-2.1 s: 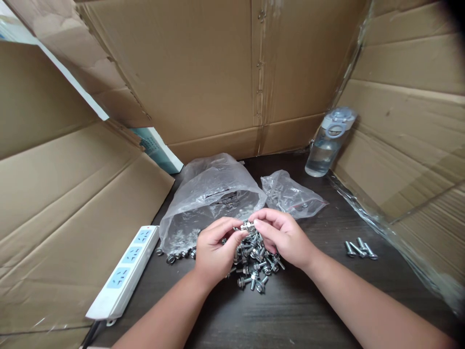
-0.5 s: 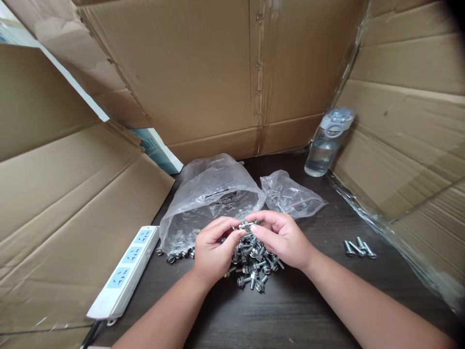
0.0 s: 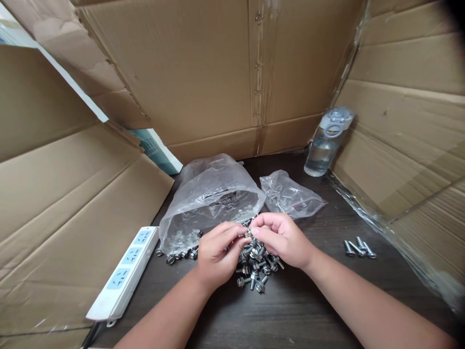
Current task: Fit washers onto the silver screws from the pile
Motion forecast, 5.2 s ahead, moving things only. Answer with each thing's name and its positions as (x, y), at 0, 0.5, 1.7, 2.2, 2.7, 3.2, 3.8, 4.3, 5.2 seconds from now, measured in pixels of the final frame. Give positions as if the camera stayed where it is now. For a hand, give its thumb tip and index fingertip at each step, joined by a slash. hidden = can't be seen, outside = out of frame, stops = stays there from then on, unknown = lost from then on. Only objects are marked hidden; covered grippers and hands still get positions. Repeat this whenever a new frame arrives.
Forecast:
left hand: (248, 237)/(251, 236) (246, 232)/(247, 231) (247, 233)/(249, 231) (246, 230)/(246, 227) (250, 237)/(251, 232) (247, 233)/(249, 227) (246, 232)/(247, 226) (251, 238)/(251, 234) (247, 234)/(247, 230)
right hand: (251, 229)/(251, 234) (250, 220)/(253, 232) (250, 220)/(258, 233) (248, 228)/(245, 226) (250, 224)/(257, 237) (252, 220)/(248, 227) (249, 228)/(246, 230) (249, 225)/(257, 241) (248, 230)/(245, 230)

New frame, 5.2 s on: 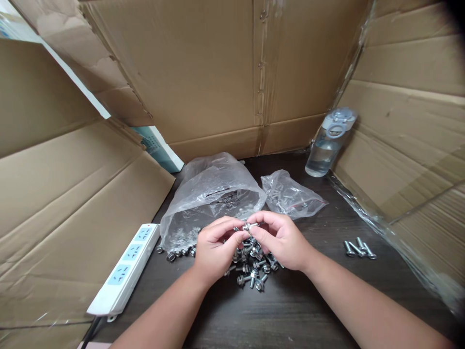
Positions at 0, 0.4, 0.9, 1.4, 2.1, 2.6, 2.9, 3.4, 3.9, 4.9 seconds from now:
left hand: (248, 232)/(248, 229) (250, 237)/(254, 232) (246, 231)/(246, 227) (248, 235)/(252, 230) (246, 232)/(247, 226) (246, 233)/(249, 229) (250, 238)/(256, 234) (245, 230)/(248, 226) (248, 236)/(252, 230) (247, 231)/(250, 226)
right hand: (249, 229)/(245, 229) (248, 224)/(262, 242) (250, 229)/(244, 224) (250, 228)/(249, 232) (252, 224)/(246, 224) (250, 230)/(246, 231) (252, 225)/(263, 242) (250, 230)/(245, 223) (250, 227)/(253, 238) (249, 228)/(243, 226)

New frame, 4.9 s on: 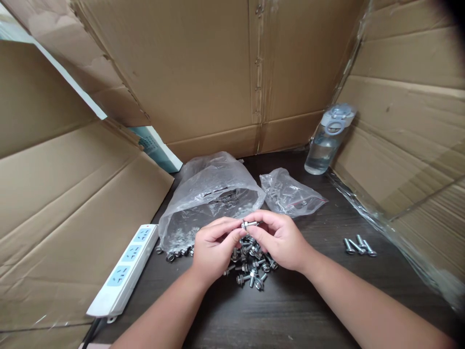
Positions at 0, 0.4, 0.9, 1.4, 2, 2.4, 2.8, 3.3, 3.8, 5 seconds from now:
left hand: (245, 231)/(248, 226) (246, 236)/(252, 231) (245, 232)/(249, 228) (244, 233)/(250, 229) (248, 231)/(251, 229) (246, 231)/(248, 236) (244, 233)/(230, 254) (254, 244)/(245, 270) (337, 280)/(310, 292) (363, 304)/(357, 298)
right hand: (247, 227)/(241, 225) (248, 227)/(252, 237) (248, 221)/(250, 235) (247, 226)/(247, 232) (259, 205)/(261, 215) (261, 204)/(262, 216) (254, 214)/(274, 234) (276, 222)/(290, 226) (368, 191)/(396, 221) (351, 202)/(385, 231)

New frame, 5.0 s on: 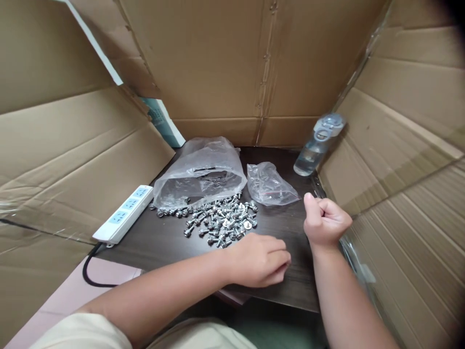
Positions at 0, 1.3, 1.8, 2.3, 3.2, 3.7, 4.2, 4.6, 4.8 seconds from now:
silver screw: hidden hidden (193, 198) (185, 188) (182, 186) (192, 194) (193, 196) (197, 200) (216, 205)
metal washer: hidden hidden hidden hidden (190, 191) (199, 192) (209, 194) (217, 196) (227, 204)
left hand: (287, 266)/(286, 264) (204, 222)/(205, 219) (195, 199)/(199, 198) (185, 190)/(189, 188) (183, 189)/(185, 188) (193, 200)/(192, 197) (193, 203)/(194, 200) (196, 204)/(199, 202) (215, 207)/(217, 207)

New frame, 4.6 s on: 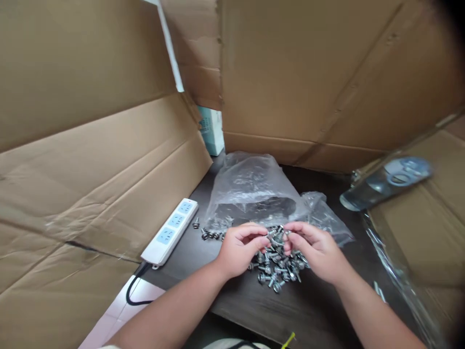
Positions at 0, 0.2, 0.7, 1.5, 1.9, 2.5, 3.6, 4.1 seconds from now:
silver screw: (270, 235) (289, 244) (297, 241) (289, 244) (292, 246) stops
metal washer: (286, 231) (297, 242) (300, 241) (291, 245) stops
left hand: (272, 242)/(270, 237) (290, 247)/(289, 245) (299, 245)/(297, 243) (287, 241)/(290, 246) (285, 246)/(294, 247) (290, 250)/(293, 249) (286, 246)/(291, 244) (288, 249)/(294, 247)
right hand: (289, 235)/(282, 233) (299, 244)/(292, 238) (303, 244)/(296, 238) (295, 252)/(290, 242) (296, 247)/(290, 247) (299, 243)/(298, 264) (301, 247)/(295, 245) (299, 252)/(295, 246)

